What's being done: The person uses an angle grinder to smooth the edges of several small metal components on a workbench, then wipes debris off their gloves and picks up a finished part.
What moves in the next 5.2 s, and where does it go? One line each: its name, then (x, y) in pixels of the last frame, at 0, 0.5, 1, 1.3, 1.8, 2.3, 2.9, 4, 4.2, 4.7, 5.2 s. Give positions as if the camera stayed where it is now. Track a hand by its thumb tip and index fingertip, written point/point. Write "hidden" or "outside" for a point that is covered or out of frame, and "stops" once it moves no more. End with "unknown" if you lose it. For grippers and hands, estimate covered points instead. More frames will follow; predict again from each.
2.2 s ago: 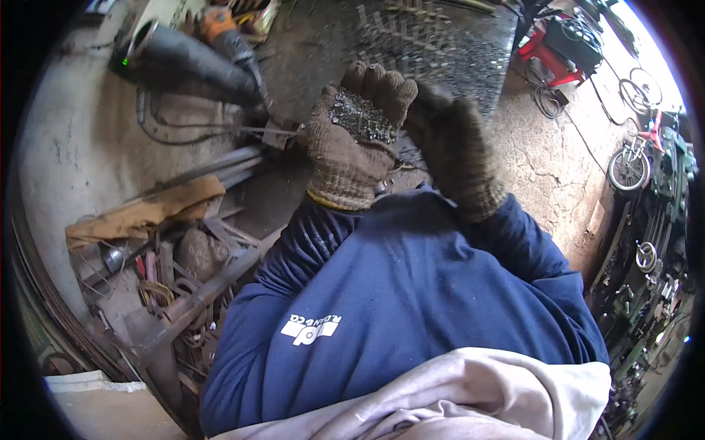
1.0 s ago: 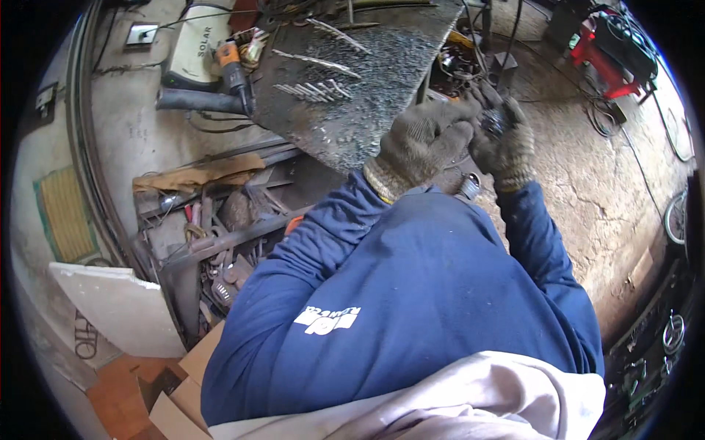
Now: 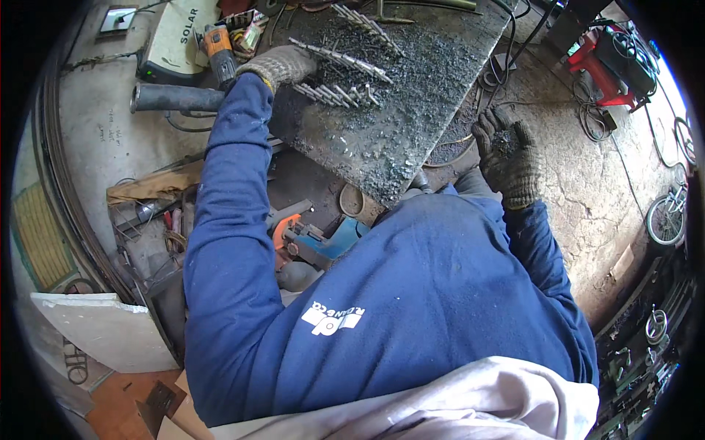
handful of metal shavings: (504, 142) (512, 115) (515, 111) (507, 115) (504, 116) (504, 111) (510, 107) (505, 119) (502, 119) stops
left hand: (308, 68)/(310, 66) (302, 97)/(305, 96) (285, 94)/(292, 92) (305, 93)/(313, 92) (320, 96)/(323, 93) (371, 119)/(347, 93) (364, 117)/(351, 93) (351, 121)/(318, 91) (361, 129)/(330, 93) (345, 126)/(323, 91) (360, 118)/(347, 91)
right hand: (521, 122)/(494, 109) (514, 93)/(492, 87) (518, 89)/(494, 86) (511, 92)/(485, 90) (509, 94)/(484, 93) (510, 89)/(483, 88) (504, 90)/(490, 86) (502, 98)/(487, 100) (499, 97)/(483, 99) (501, 99)/(482, 102) (497, 100)/(478, 104)

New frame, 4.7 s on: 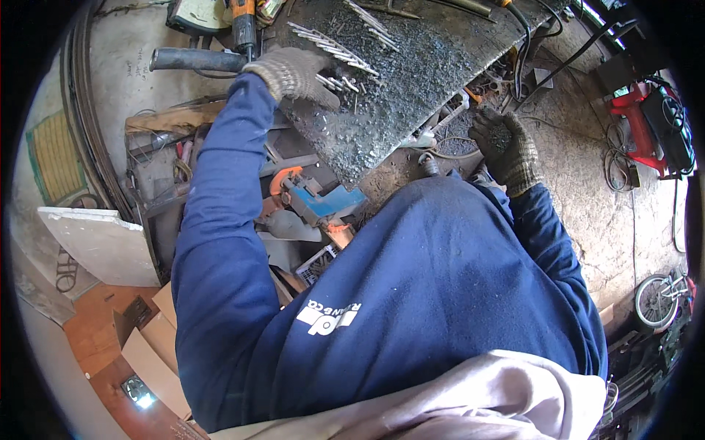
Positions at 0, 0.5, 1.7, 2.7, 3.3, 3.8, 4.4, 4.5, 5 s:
handful of metal shavings: (500, 139) (495, 137) (500, 135) (501, 136) (495, 137) (445, 134) (420, 144) (418, 142) (418, 137)
left hand: (333, 105)/(327, 66) (348, 100)/(349, 71) (373, 104)/(364, 78) (356, 86)/(352, 84) (333, 138)/(323, 118) (379, 113)/(379, 92) (381, 94)/(398, 79) (381, 104)/(402, 91) (387, 115)/(389, 103)
right hand: (506, 116)/(485, 113) (501, 115)/(480, 113) (501, 111)/(482, 111) (504, 113)/(483, 109) (499, 115)/(476, 112) (432, 119)/(422, 108) (412, 113)/(397, 103) (401, 120)/(394, 105) (398, 132)/(389, 112)

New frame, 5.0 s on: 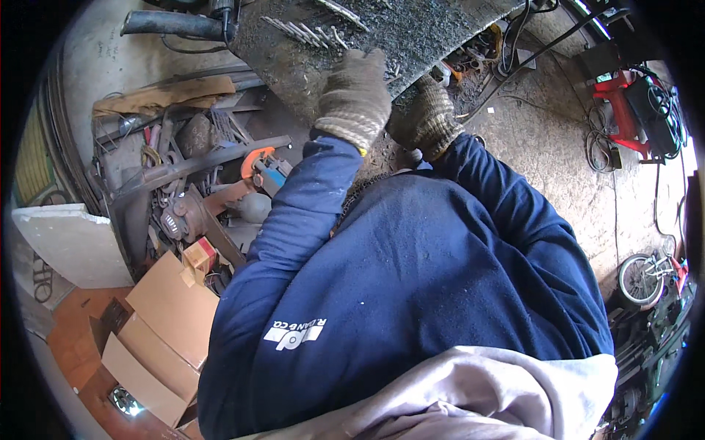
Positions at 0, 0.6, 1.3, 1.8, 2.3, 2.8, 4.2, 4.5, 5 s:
handful of metal shavings: (407, 101) (406, 101) (407, 101) (407, 105) (412, 113) (413, 114) hidden (416, 103) (421, 104)
left hand: (374, 76)/(376, 64) (321, 79)/(310, 63) (381, 52)/(406, 41) (338, 91)/(338, 62) (387, 79)/(394, 59) (391, 81)/(409, 63) (407, 93)/(421, 75) (293, 68)/(286, 56) (398, 89)/(403, 75)
right hand: (385, 95)/(374, 76) (409, 68)/(386, 59) (402, 72)/(381, 69) (398, 82)/(384, 75) (407, 76)/(387, 77) (413, 74)/(392, 74) (424, 72)/(402, 71) (422, 75)/(401, 71) (417, 77)/(394, 72)

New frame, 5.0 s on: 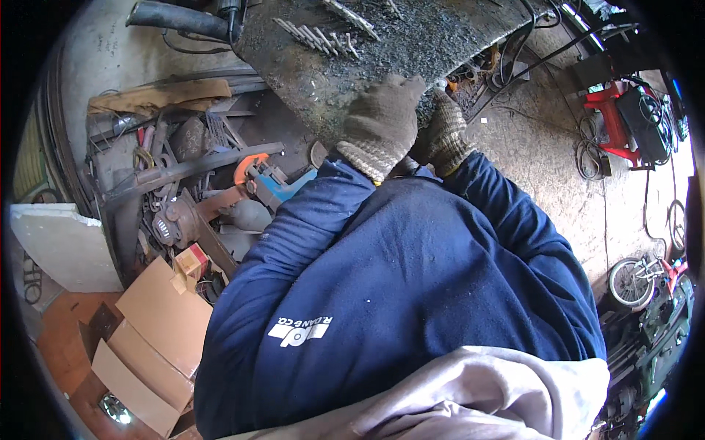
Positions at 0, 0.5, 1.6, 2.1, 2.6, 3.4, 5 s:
handful of metal shavings: (424, 114) hidden (432, 118) (475, 123) (490, 151) (425, 293) (322, 404)
left hand: (405, 98)/(409, 85) (407, 100)/(424, 84) (361, 89)/(369, 73) (351, 168)/(345, 158) (441, 285)/(437, 280) (523, 323)/(521, 321) (375, 412)/(374, 411)
right hand: (421, 87)/(398, 81) (399, 99)/(385, 89) (442, 90)/(414, 81) (470, 102)/(448, 105) (483, 147)/(464, 153) (425, 297)/(415, 302) (327, 404)/(327, 405)

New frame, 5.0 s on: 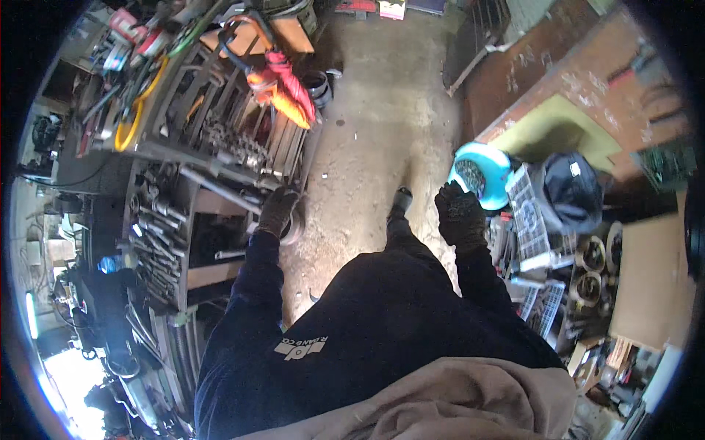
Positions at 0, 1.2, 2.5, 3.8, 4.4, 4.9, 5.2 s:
handful of metal shavings: (459, 208) outside outside (153, 65) hidden hidden hidden
left hand: (295, 203)/(294, 194) (356, 89)/(356, 94) unknown
right hand: (446, 210)/(440, 196) outside outside (157, 62)/(156, 65) (170, 50)/(169, 52) (174, 61)/(171, 68) (218, 30)/(222, 35)

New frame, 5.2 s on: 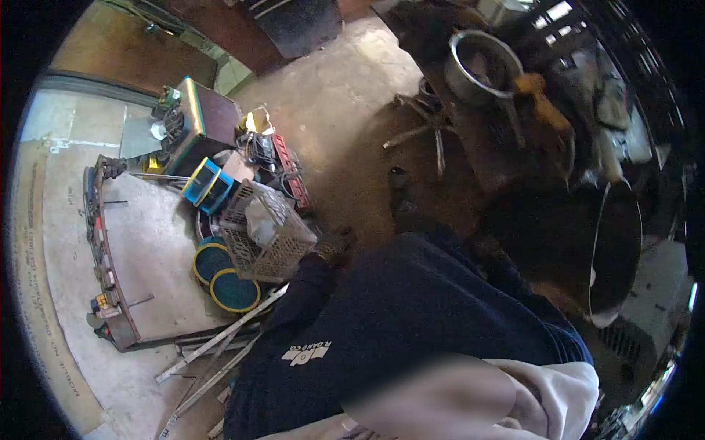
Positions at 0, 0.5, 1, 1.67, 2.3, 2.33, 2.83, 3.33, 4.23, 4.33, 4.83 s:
left hand: (350, 238)/(350, 233) (274, 205)/(275, 206) (240, 90)/(238, 94) outside outside outside outside outside outside outside unknown
right hand: (469, 243)/(467, 234) (315, 69)/(329, 78) (321, 5)/(326, 14) outside (466, 16)/(469, 21) (469, 14)/(472, 19) outside (551, 2)/(553, 5) outside outside outside

